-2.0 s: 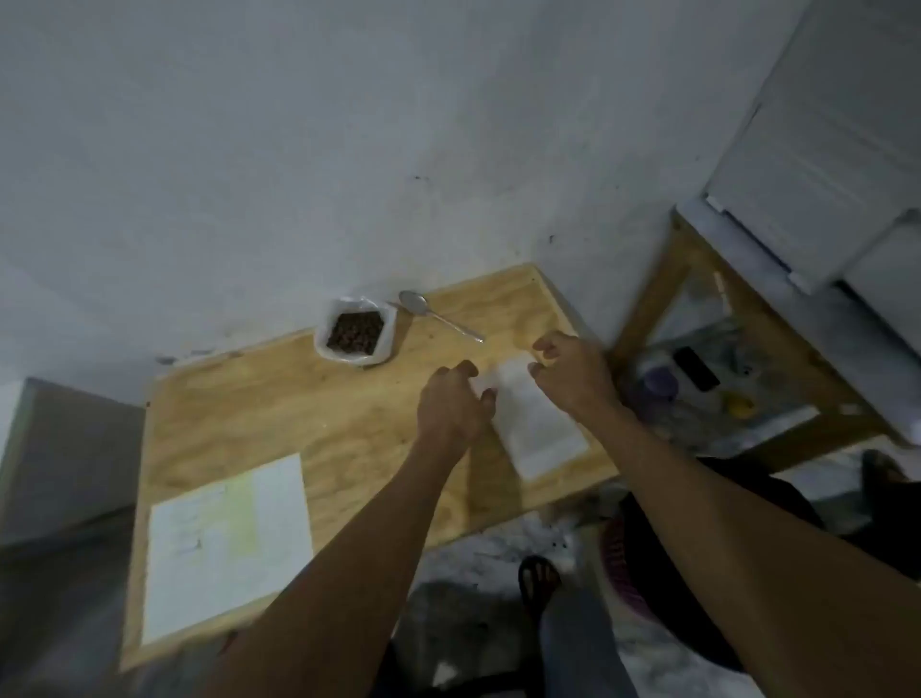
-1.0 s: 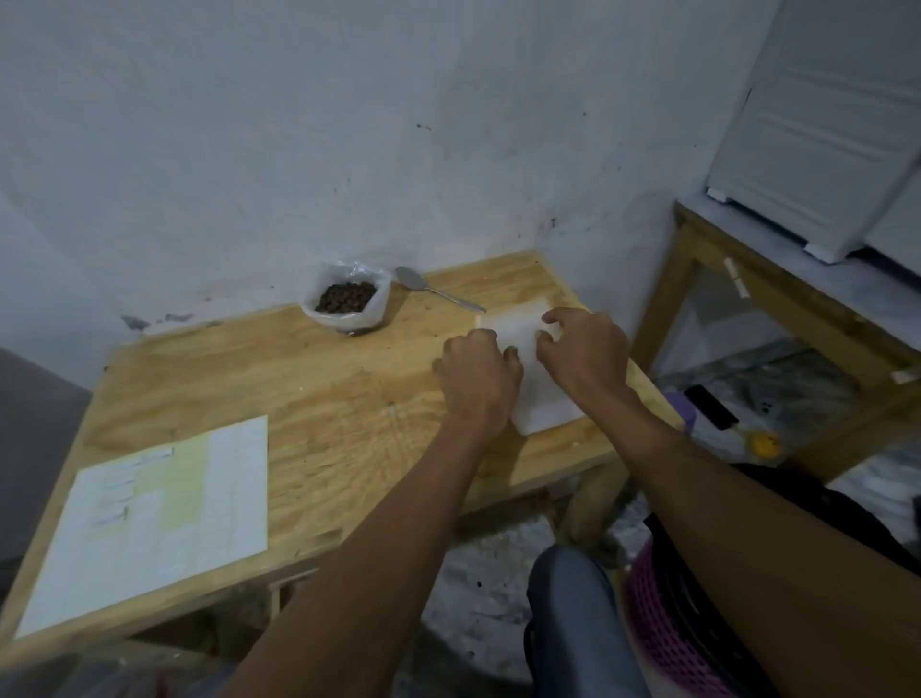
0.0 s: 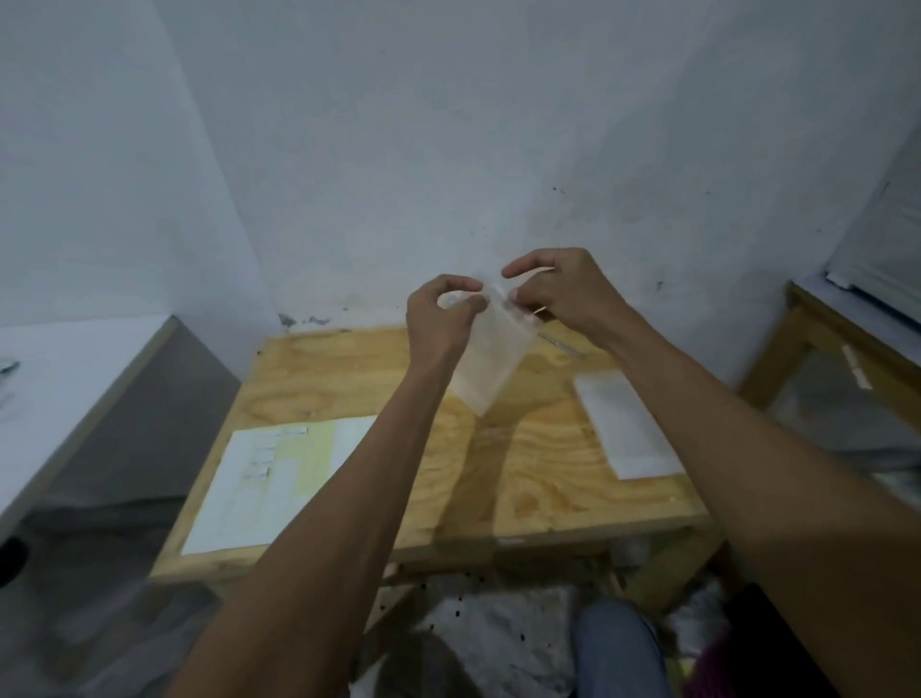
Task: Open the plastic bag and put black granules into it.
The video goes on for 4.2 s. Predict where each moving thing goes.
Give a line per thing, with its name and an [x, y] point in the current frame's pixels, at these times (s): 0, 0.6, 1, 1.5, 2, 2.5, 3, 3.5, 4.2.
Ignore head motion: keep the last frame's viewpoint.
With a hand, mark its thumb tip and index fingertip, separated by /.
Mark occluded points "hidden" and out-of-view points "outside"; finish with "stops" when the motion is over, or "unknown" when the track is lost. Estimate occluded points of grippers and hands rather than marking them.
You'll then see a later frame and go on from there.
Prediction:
translucent zip bag: [489, 350] [490, 329] [497, 348] [493, 344] [482, 336] [474, 321] [452, 328] [436, 353] [440, 353]
metal spoon: [558, 344] hidden hidden hidden hidden hidden hidden [533, 327] [532, 330]
left hand: [480, 301]/[482, 295] [458, 308]/[459, 296] [457, 322]/[461, 303] [456, 326]/[468, 309] [456, 318]/[468, 304] [506, 346]/[469, 285] [493, 326]/[440, 273] [474, 337]/[428, 305] [477, 343]/[434, 312]
right hand: [519, 301]/[508, 283] [493, 303]/[485, 294] [485, 318]/[472, 312] [494, 314]/[471, 307] [504, 309]/[490, 294] [502, 288]/[481, 271] [488, 287]/[475, 280] [549, 329]/[546, 330] [540, 333]/[537, 332]

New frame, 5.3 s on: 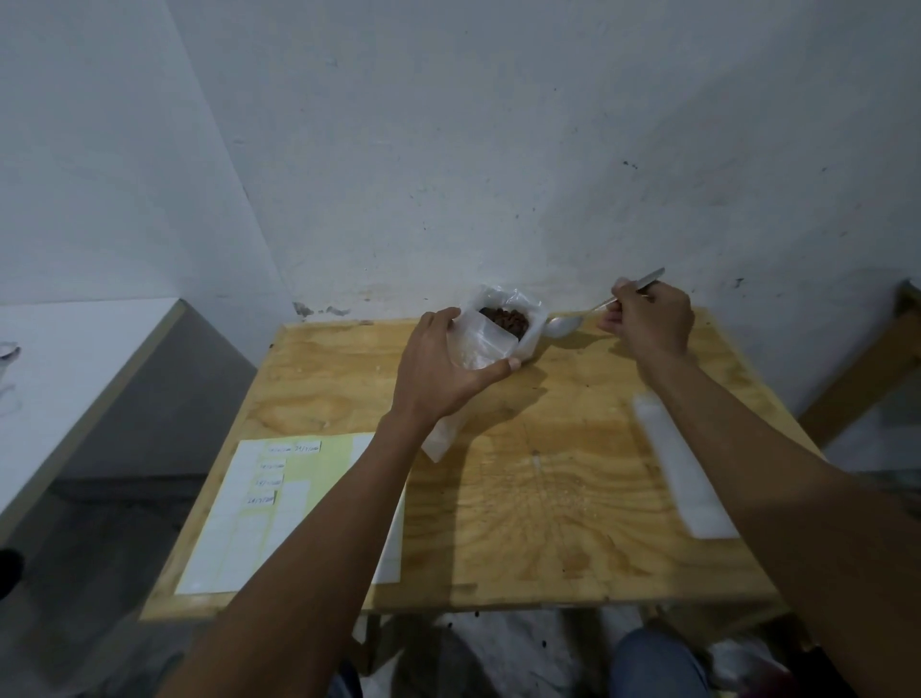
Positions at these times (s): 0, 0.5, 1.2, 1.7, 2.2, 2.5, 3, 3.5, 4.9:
translucent zip bag: [469, 364] [467, 366] [468, 364] [466, 361] [468, 344] [468, 340] [470, 348] stops
metal spoon: [603, 304] [558, 297] [554, 322] [564, 310] [561, 304] [566, 293] [559, 307] [544, 326] [542, 307]
left hand: [516, 358]/[460, 311] [514, 359]/[459, 314] [516, 362]/[459, 316] [511, 359]/[453, 311] [514, 346]/[456, 298] [512, 345]/[454, 288] [514, 352]/[460, 299] [517, 354]/[466, 305] [517, 358]/[457, 299]
right hand: [620, 288]/[614, 301] [571, 295]/[572, 286] [556, 324]/[555, 325] [569, 311]/[567, 310] [568, 304]/[571, 302] [576, 296]/[578, 290] [570, 308]/[571, 300] [549, 327]/[550, 325] [547, 305]/[553, 298]

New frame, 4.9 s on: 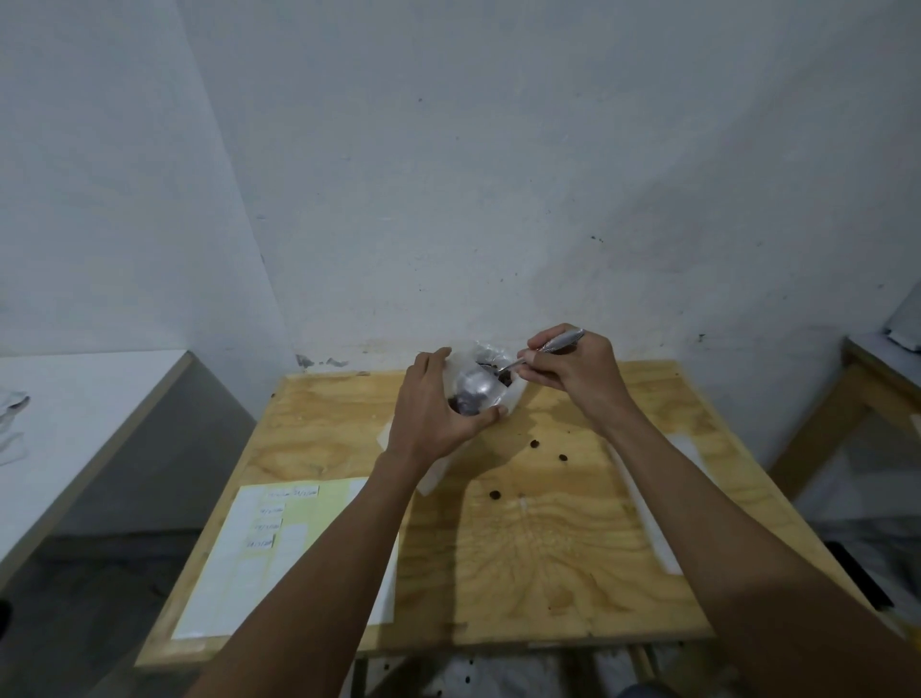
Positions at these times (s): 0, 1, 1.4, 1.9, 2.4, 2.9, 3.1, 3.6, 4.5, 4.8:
translucent zip bag: [458, 402] [459, 399] [455, 400] [460, 392] [459, 390] [449, 379] [443, 368] [441, 370] [482, 412] [481, 409]
metal spoon: [524, 360] [520, 378] [538, 368] [547, 361] [552, 356] [534, 369] [518, 375] [514, 383] stops
left hand: [503, 405]/[449, 352] [500, 399]/[458, 360] [494, 406]/[447, 362] [502, 395]/[448, 346] [499, 395]/[445, 344] [488, 381]/[435, 333] [483, 369]/[426, 327] [484, 365]/[419, 327] [475, 341]/[468, 338] [475, 349]/[465, 343]
right hand: [528, 358]/[533, 352] [523, 380]/[524, 375] [541, 370]/[544, 364] [549, 365]/[557, 359] [561, 362]/[568, 354] [538, 369]/[541, 363] [527, 375]/[529, 373] [471, 335]/[484, 340] [483, 344]/[488, 336] [486, 345]/[489, 339]

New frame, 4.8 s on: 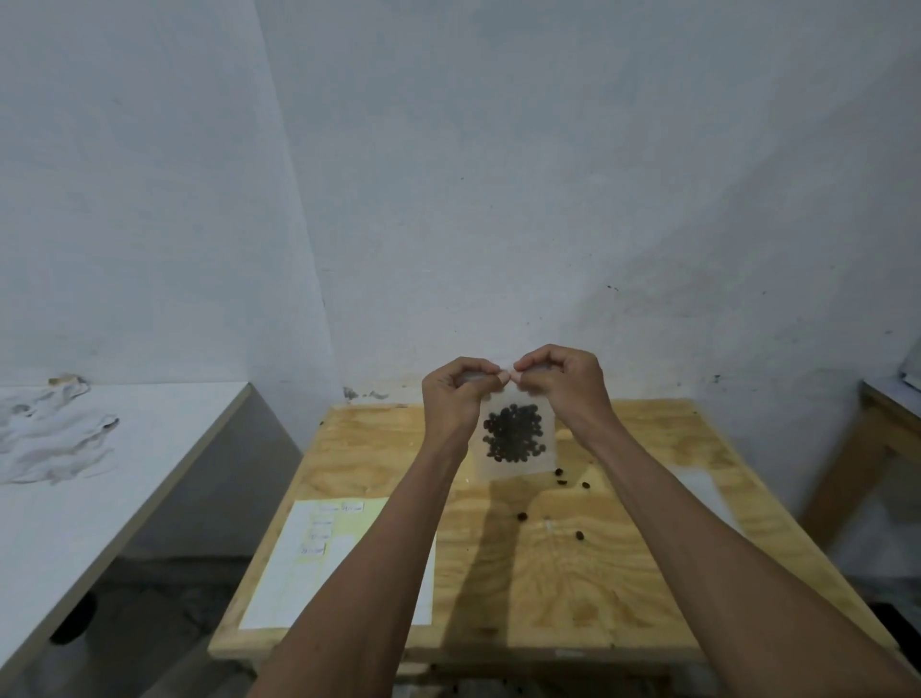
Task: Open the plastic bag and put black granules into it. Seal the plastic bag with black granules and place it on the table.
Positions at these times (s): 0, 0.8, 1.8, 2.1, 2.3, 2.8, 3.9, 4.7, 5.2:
translucent zip bag: [514, 423] [526, 429] [535, 529] [533, 552] stops
translucent zip bag: [704, 498] [704, 498] [704, 498] [704, 498] [704, 498] [691, 529] [612, 449] [556, 438] [545, 435]
left hand: [506, 380]/[497, 374] [496, 380]/[506, 372] [489, 483]/[493, 473] [496, 504]/[487, 482] [524, 473]/[518, 457] [656, 500]/[645, 489] [583, 409]/[573, 382] [529, 405]/[520, 400] [528, 420]/[526, 411]
right hand: [516, 376]/[518, 371] [548, 383]/[535, 371] [531, 485]/[527, 469] [528, 509]/[524, 496] [554, 477]/[554, 468] [693, 497]/[706, 486] [657, 381]/[658, 383] [543, 411]/[550, 400] [558, 422]/[546, 406]

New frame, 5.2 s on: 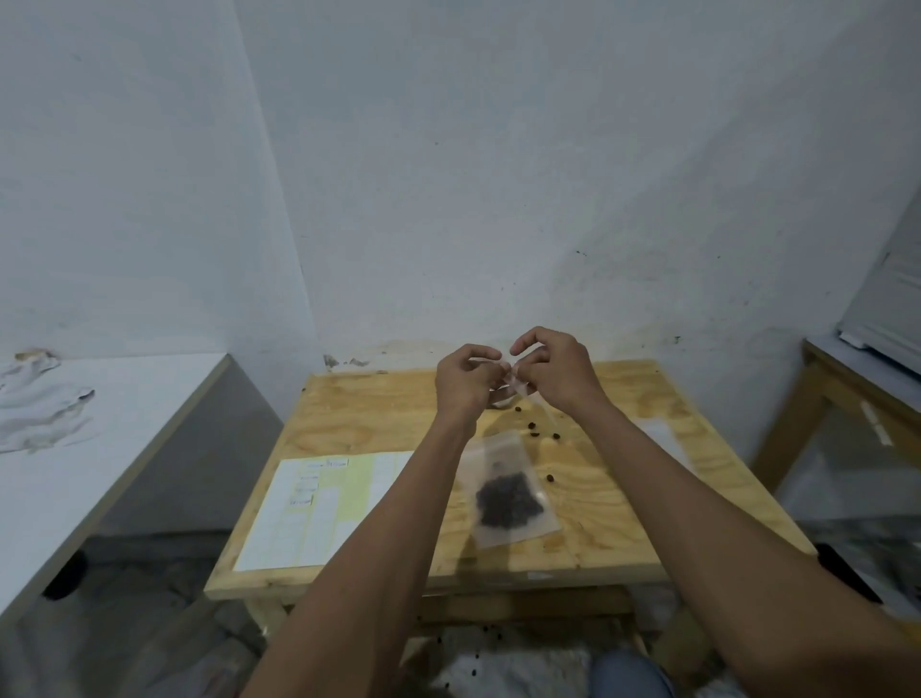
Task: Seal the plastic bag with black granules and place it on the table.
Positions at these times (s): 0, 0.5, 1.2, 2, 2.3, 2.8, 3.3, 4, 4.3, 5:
translucent zip bag: [518, 389] [513, 388] [520, 377] [490, 361] [464, 375] [466, 383] [466, 382] [467, 383] [470, 383] [465, 371]
metal spoon: [523, 373] [523, 373] [523, 373] [523, 373] [523, 373] [523, 374] [510, 364] [512, 367] [519, 373] [535, 352]
left hand: [502, 373]/[500, 365] [496, 387]/[507, 368] [504, 372]/[508, 355] [531, 371]/[475, 309] [504, 369]/[448, 329] [504, 383]/[455, 357] [500, 380]/[458, 358] [504, 388]/[461, 361] [506, 389]/[463, 360] [503, 378]/[450, 346]
right hand: [530, 374]/[518, 359] [525, 381]/[507, 369] [547, 365]/[530, 349] [520, 339]/[505, 324] [548, 325]/[542, 324] [536, 380]/[541, 379] [518, 362]/[519, 360] [519, 366]/[516, 364] [527, 369]/[525, 370] [542, 351]/[542, 349]

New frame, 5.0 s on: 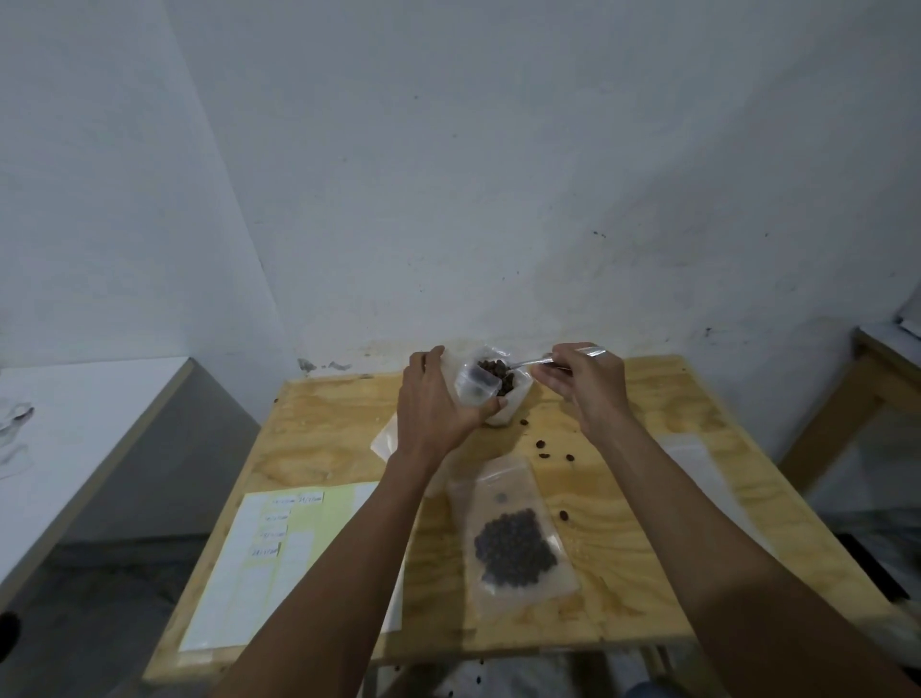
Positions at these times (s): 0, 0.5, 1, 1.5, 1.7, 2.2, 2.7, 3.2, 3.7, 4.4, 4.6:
metal spoon: [544, 360] [549, 357] [526, 379] [518, 377] [529, 379] [539, 356] [542, 346] [534, 375] [532, 385] [535, 360] [528, 363]
left hand: [506, 396]/[442, 353] [503, 396]/[437, 349] [509, 402]/[457, 360] [514, 404]/[464, 362] [513, 405]/[463, 362] [504, 402]/[443, 358] [511, 395]/[448, 349] [511, 406]/[464, 367] [510, 409]/[462, 366] [506, 397]/[446, 350] [517, 395]/[452, 345]
right hand: [553, 359]/[553, 356] [565, 360]/[567, 355] [534, 377]/[531, 376] [518, 377]/[512, 376] [530, 378]/[525, 381] [551, 355]/[546, 357] [557, 341]/[551, 344] [543, 373]/[535, 372] [530, 384]/[527, 387] [540, 356]/[538, 361] [529, 358]/[525, 362]

